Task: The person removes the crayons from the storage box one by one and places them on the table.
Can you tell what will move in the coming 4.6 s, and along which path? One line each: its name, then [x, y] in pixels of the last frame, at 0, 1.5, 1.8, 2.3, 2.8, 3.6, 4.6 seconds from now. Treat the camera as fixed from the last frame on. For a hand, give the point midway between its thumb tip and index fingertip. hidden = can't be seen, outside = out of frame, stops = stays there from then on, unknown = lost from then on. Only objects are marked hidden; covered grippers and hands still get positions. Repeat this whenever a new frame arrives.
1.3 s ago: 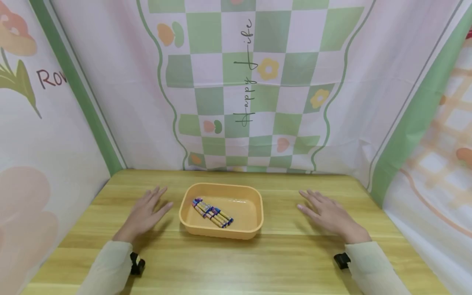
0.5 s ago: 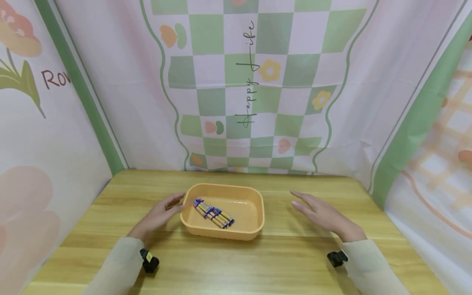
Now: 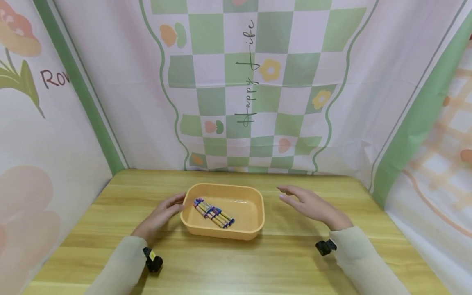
blue crayon in yellow wrapper: [226, 217] [226, 217] [226, 217] [226, 217] [226, 217] [234, 201] [278, 201]
right hand: [289, 191] [238, 191] [234, 197] [233, 210] [233, 213] [242, 200] [287, 201]

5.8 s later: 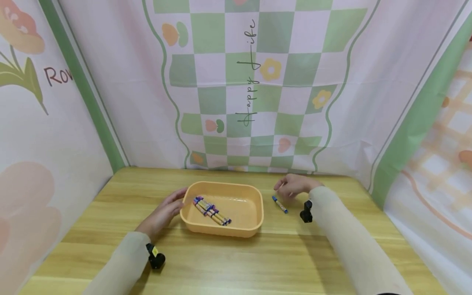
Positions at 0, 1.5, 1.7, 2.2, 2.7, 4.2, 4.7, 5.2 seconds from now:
purple crayon in yellow wrapper: [223, 216] [223, 216] [223, 216] [223, 217] [224, 215] [274, 190] [283, 202] [284, 204]
right hand: [288, 193] [232, 204] [230, 209] [229, 212] [230, 213] [281, 188] [292, 201] [291, 202]

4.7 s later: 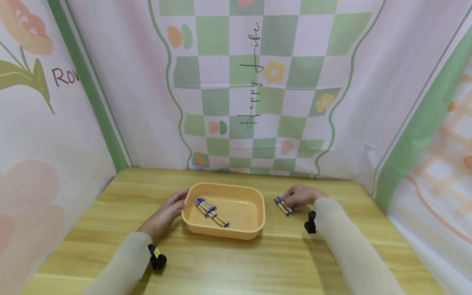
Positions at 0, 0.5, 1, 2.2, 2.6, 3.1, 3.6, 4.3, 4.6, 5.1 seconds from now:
cream crayon in yellow wrapper: [221, 220] [221, 220] [221, 220] [221, 220] [221, 220] [221, 219] [222, 218] [238, 198] [256, 189] [280, 195]
right hand: [293, 204] [292, 204] [291, 190] [238, 195] [231, 208] [228, 215] [230, 216] [247, 198] [265, 189] [289, 194]

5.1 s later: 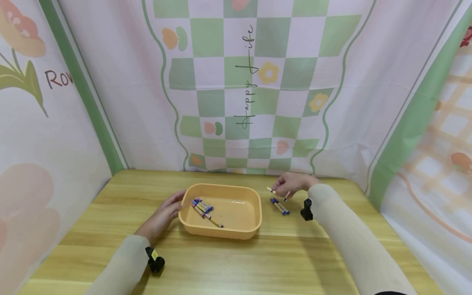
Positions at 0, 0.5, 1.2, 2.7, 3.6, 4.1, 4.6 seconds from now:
cream crayon in yellow wrapper: [277, 194] [286, 205] [287, 207] hidden [286, 207] stops
right hand: [285, 193] [295, 204] [295, 204] [244, 190] [224, 217] stops

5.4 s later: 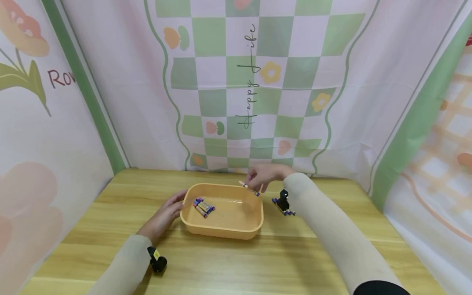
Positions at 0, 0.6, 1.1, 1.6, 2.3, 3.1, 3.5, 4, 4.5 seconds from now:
peach crayon in yellow wrapper: [249, 188] [287, 194] [290, 206] stops
right hand: [259, 188] [296, 194] [300, 205] [300, 205] [281, 185] [230, 191] [220, 200] [219, 203] [221, 205]

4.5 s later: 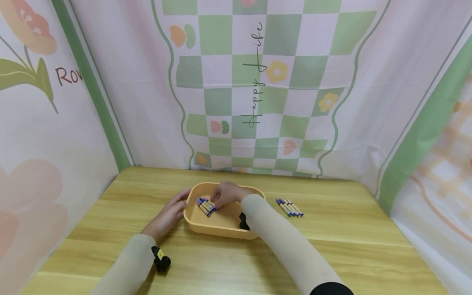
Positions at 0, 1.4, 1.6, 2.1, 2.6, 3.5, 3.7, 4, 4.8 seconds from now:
violet crayon in yellow wrapper: [211, 202] [264, 185] [280, 190] [299, 204] [300, 209] stops
right hand: [225, 204] [277, 187] [292, 190] [312, 206] [313, 211] [291, 188] [280, 184] [261, 182] [225, 202]

